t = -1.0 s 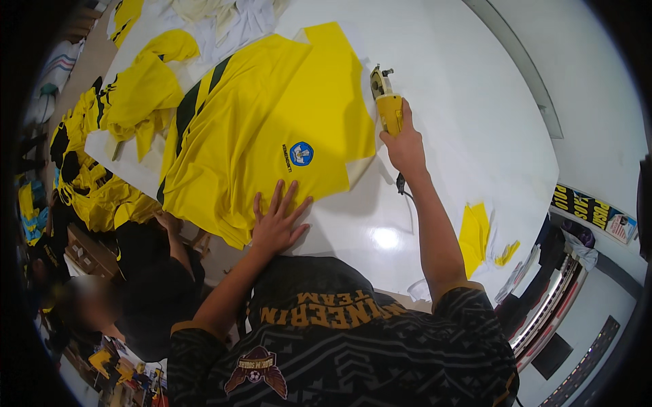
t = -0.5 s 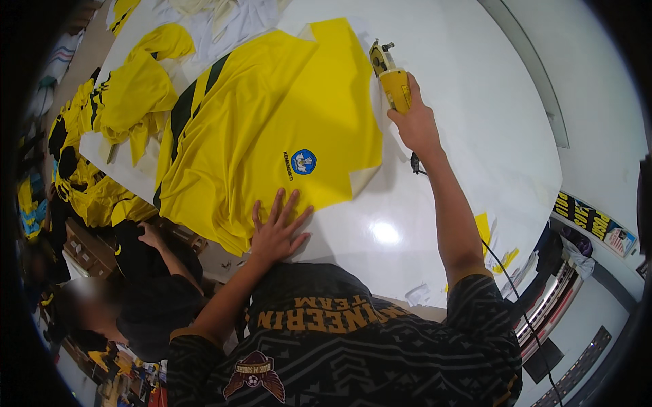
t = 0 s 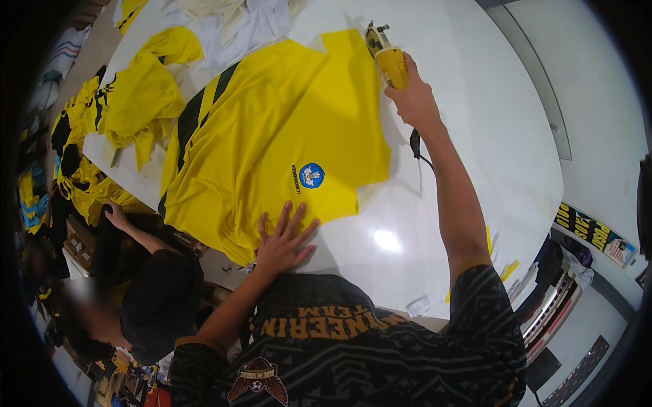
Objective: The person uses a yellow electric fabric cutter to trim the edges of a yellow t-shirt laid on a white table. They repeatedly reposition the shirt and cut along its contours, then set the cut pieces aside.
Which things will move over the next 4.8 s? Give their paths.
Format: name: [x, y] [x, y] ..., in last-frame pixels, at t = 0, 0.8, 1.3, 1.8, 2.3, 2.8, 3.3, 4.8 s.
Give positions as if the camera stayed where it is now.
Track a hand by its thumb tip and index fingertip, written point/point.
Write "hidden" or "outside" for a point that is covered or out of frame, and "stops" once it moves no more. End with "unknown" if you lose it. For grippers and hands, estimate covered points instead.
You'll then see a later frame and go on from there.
yellow electric fabric cutter: [390, 61] [442, 94] [433, 227] [450, 294] [440, 330] [432, 325] [428, 309] [448, 228]
yellow shirt panel with blue logo and dark stripes: [277, 144] [267, 173] [122, 149] [155, 116] stops
white fabric with two yellow sleeve panels: [497, 259] [497, 259] [497, 259] [497, 259] [497, 259] [487, 271] [433, 231] [431, 166]
left hand: [312, 246]/[316, 222] [280, 238]/[280, 227] [113, 90]/[98, 77] [330, 24]/[347, 6] [347, 299]/[357, 293] [419, 253]/[436, 247] [353, 173]/[347, 153] [292, 175]/[310, 115]
right hand: [387, 90]/[406, 56] [435, 105]/[450, 81] [422, 248]/[445, 223] [443, 306]/[451, 285] [433, 334]/[438, 325] [428, 328]/[432, 322] [423, 311]/[430, 305] [434, 249]/[459, 228]

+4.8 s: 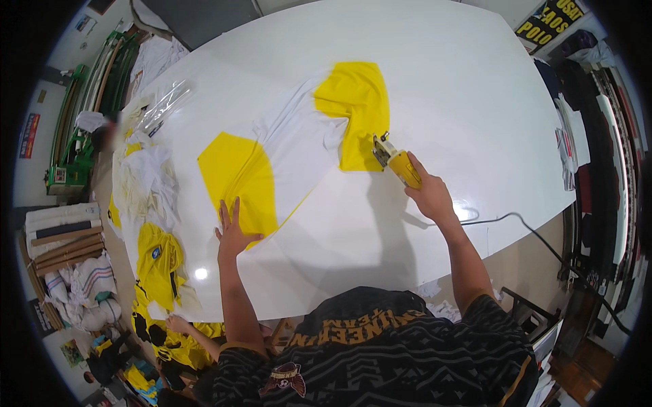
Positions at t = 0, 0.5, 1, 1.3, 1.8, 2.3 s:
yellow electric fabric cutter: [400, 164] [504, 170] [414, 286] [379, 313] [378, 308] [376, 301]
white fabric with two yellow sleeve panels: [297, 151] [383, 203] [375, 220] [357, 236] [338, 238] [336, 237]
left hand: [261, 240]/[236, 198] [324, 264]/[311, 216] [319, 253]/[298, 212] [329, 282]/[322, 237] [334, 286]/[328, 239] [336, 286]/[329, 240]
right hand: [410, 191]/[411, 152] [497, 190]/[513, 166] [404, 306]/[429, 284] [372, 332]/[393, 311] [370, 328]/[394, 305] [366, 320]/[393, 299]

